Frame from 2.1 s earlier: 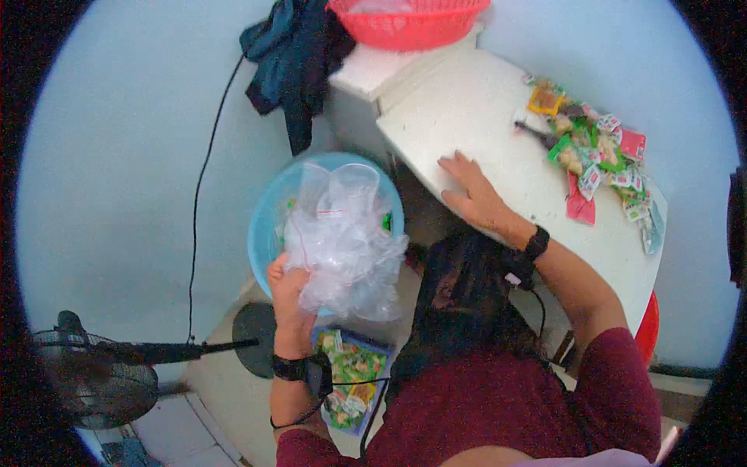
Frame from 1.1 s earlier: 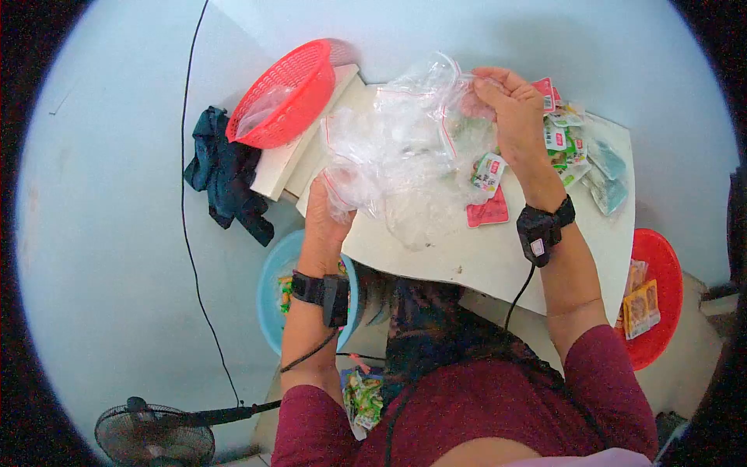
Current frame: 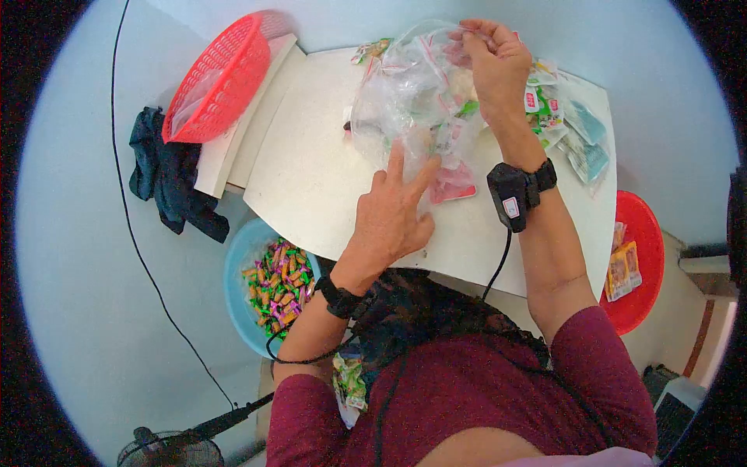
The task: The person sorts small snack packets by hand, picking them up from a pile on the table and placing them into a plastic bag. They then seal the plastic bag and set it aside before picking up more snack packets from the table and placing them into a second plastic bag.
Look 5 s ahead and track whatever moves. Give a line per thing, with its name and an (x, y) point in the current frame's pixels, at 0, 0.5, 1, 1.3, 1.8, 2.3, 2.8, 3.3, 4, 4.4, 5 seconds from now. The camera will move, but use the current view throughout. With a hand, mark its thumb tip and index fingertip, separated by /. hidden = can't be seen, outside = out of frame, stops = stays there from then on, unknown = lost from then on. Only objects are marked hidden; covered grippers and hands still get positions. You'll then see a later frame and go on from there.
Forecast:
clear zip bag with red seal line: (426, 70) (449, 36) (467, 60) (495, 54) (490, 38) (491, 37) (489, 40) (477, 41) (452, 45) (385, 60) (347, 174)
crumpled clear plastic bag: (385, 123) (379, 144) (393, 154) (414, 192) (360, 148) (319, 56) (316, 47) (320, 46) (320, 43) (309, 63) (309, 63)
left hand: (419, 217)/(434, 164) (368, 184)/(365, 173) (352, 170)/(362, 96) (393, 194)/(423, 144) (326, 144)/(329, 130) (305, 64)/(303, 58) (306, 54)/(306, 52) (314, 54)/(307, 45) (318, 50)/(308, 45) (327, 102)/(356, 93) (287, 188)/(303, 193)
right hand: (467, 32)/(462, 24) (507, 16)/(504, 6) (544, 22)/(542, 14) (574, 22)/(574, 14) (575, 27)/(576, 19) (578, 25)/(579, 18) (574, 29)/(575, 20) (564, 21)/(563, 12) (534, 20)/(530, 9) (473, 26)/(473, 16) (411, 153)/(414, 118)

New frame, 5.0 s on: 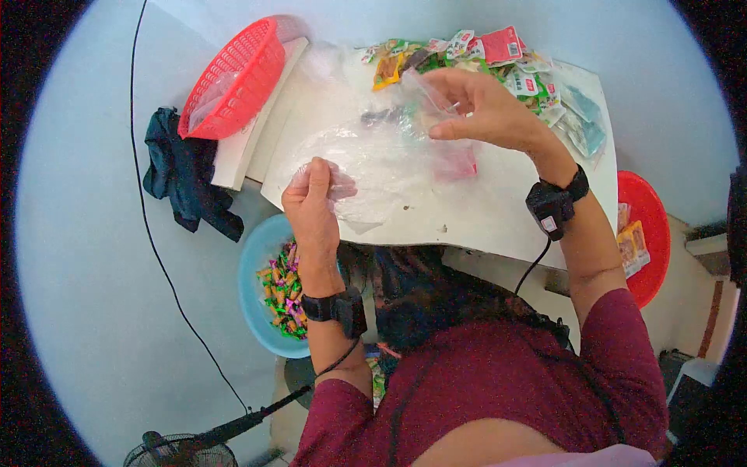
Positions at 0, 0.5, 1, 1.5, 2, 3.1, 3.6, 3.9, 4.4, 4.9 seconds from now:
clear zip bag with red seal line: (373, 146) (384, 140) (368, 147) (371, 162) (355, 167) (350, 158) (301, 145) (308, 130) (304, 137) (298, 151)
crumpled clear plastic bag: (426, 158) (426, 158) (426, 158) (426, 158) (426, 158) (426, 158) (410, 198) (417, 109) (332, 61) (319, 57)
left hand: (316, 163)/(330, 168) (321, 176)/(344, 175) (309, 193)/(313, 199) (419, 196)/(402, 180) (412, 190)/(400, 187) (331, 184)/(320, 173) (294, 179)/(288, 173) (332, 177)/(329, 173) (341, 176)/(341, 174) (341, 175)/(339, 173)
right hand: (431, 123)/(430, 96) (438, 89)/(442, 104) (423, 111)/(429, 121) (402, 155)/(420, 155) (400, 167)/(407, 170) (402, 160)/(404, 160) (416, 199)/(406, 182) (437, 105)/(434, 108) (387, 66)/(364, 55) (338, 78)/(333, 70)

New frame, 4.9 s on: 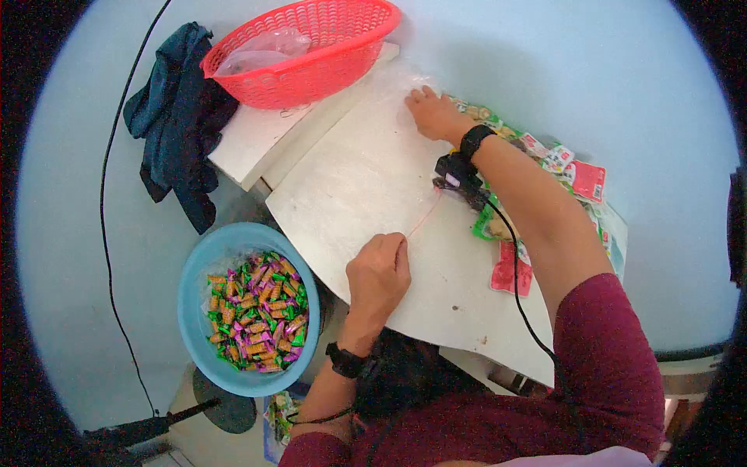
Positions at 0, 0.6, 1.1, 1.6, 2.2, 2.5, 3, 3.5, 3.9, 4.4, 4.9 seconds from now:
clear zip bag with red seal line: (360, 187) (361, 193) (351, 189) (378, 184) (400, 196) (403, 196) (430, 200) (441, 228) (430, 239) (421, 252) (411, 250)
crumpled clear plastic bag: (414, 82) (403, 58) (400, 62) (413, 81) stops
green and white snack packet: (490, 224) (490, 224) (490, 224) (490, 224) (490, 224) (501, 225) (521, 239) (493, 265) (478, 266) (415, 246) (404, 238)
left hand: (403, 245)/(401, 241) (405, 249)/(403, 243) (402, 247)/(401, 242) (401, 244)/(401, 242) (411, 249)/(412, 248) (417, 251)/(415, 252) (452, 264)/(449, 259) (467, 276)/(465, 269) (475, 284)/(477, 279) (471, 288)/(474, 283) (468, 283)/(467, 279)
right hand: (419, 115)/(414, 103) (400, 75)/(401, 72) (398, 82)/(396, 73) (467, 93)/(467, 79) (524, 253)/(544, 220) (521, 250)/(539, 219) (553, 253)/(548, 231) (521, 276)/(515, 252) (501, 283)/(496, 254) (455, 267)/(446, 237) (445, 265)/(437, 258)

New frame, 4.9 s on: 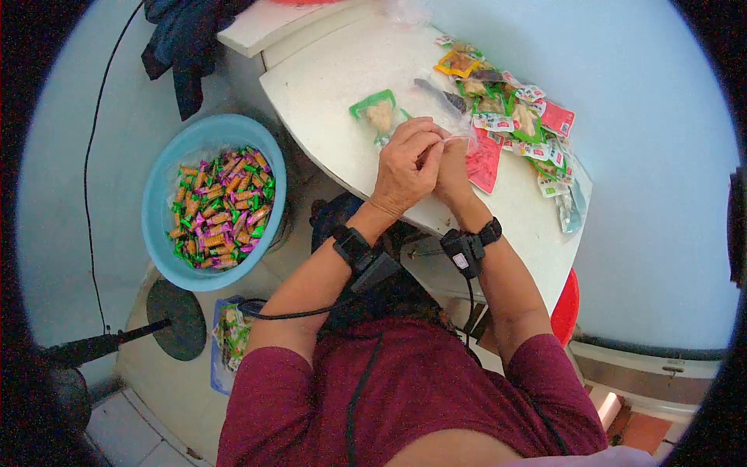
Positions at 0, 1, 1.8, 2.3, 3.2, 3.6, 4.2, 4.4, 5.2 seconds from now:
clear zip bag with red seal line: (391, 105) (422, 101) (416, 101) (414, 105) (404, 100) (406, 97) (409, 97) (405, 95) (410, 100)
green and white snack packet: (382, 118) (367, 110) stops
green and white snack packet: (493, 107) (493, 107) (498, 104) (512, 173) (430, 108) (410, 99) stops
green and white snack packet: (473, 88) (473, 88) (473, 88) (473, 88) (473, 88) (473, 88) (473, 88) (473, 88) (547, 129)
right hand: (417, 143)/(410, 139) (533, 144)/(529, 142) (496, 123)/(494, 113) (543, 183)/(533, 180) (444, 136)/(436, 122) (414, 135)/(410, 136) (506, 117)/(504, 106) (492, 106)/(484, 90) (557, 119)/(541, 120)

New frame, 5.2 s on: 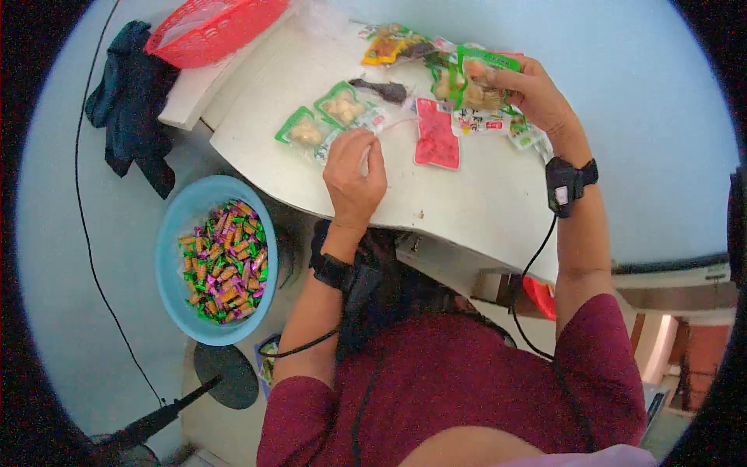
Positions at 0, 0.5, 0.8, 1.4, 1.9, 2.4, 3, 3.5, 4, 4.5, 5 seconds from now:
clear zip bag with red seal line: (333, 114) (342, 119) (347, 118) (333, 118) (335, 122) (334, 125) (323, 126) (315, 123) (309, 124) (325, 119) (325, 120)
green and white snack packet: (488, 82) (485, 169) (488, 172) (475, 174) (452, 193) (455, 189) (390, 152) (321, 129) (299, 135) stops
left hand: (372, 145)/(371, 138) (377, 146)/(376, 139) (385, 151)/(381, 140) (379, 153)/(380, 148) (377, 154)/(377, 151) (380, 157)/(378, 149) (378, 157)/(374, 148) (366, 156)/(363, 148) (363, 155)/(360, 149) (355, 149)/(355, 139) (361, 152)/(359, 142)
right hand: (488, 69)/(476, 76) (487, 176)/(496, 138) (504, 191)/(514, 166) (500, 174)/(497, 162) (484, 230)/(472, 209) (468, 203)/(481, 188) (411, 158)/(405, 144) (353, 132)/(343, 125) (343, 146)/(334, 139) (365, 151)/(357, 157) (440, 96)/(422, 88)

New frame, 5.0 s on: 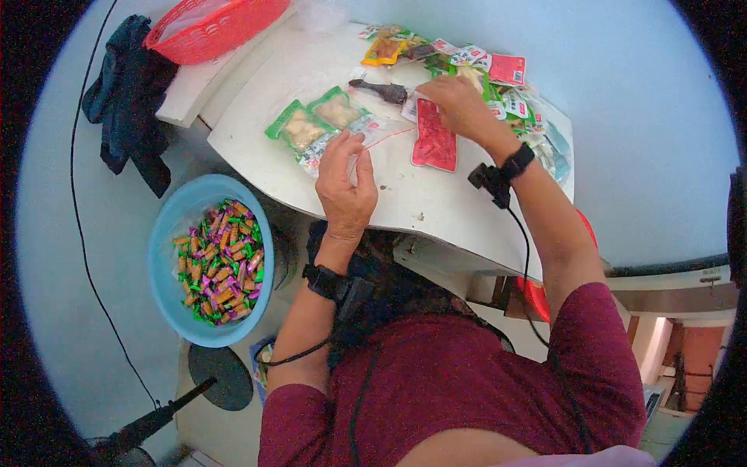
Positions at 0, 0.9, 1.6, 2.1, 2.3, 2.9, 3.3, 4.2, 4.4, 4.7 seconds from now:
clear zip bag with red seal line: (327, 120) (323, 120) (330, 123) (334, 122) (329, 123) (325, 123) (325, 121) (317, 119) (315, 115) (312, 113)
green and white snack packet: (444, 86) (448, 86) (475, 151) (458, 172) (455, 167) (418, 172) (399, 165) (340, 113) (336, 110) (330, 105)
right hand: (441, 99)/(423, 90) (451, 87)/(441, 61) (472, 135)/(452, 117) (470, 202)/(490, 181) (472, 189)/(486, 180) (448, 175)/(437, 164) (424, 166)/(411, 155) (369, 122)/(363, 116) (365, 117)/(356, 112) (365, 113)/(356, 114)

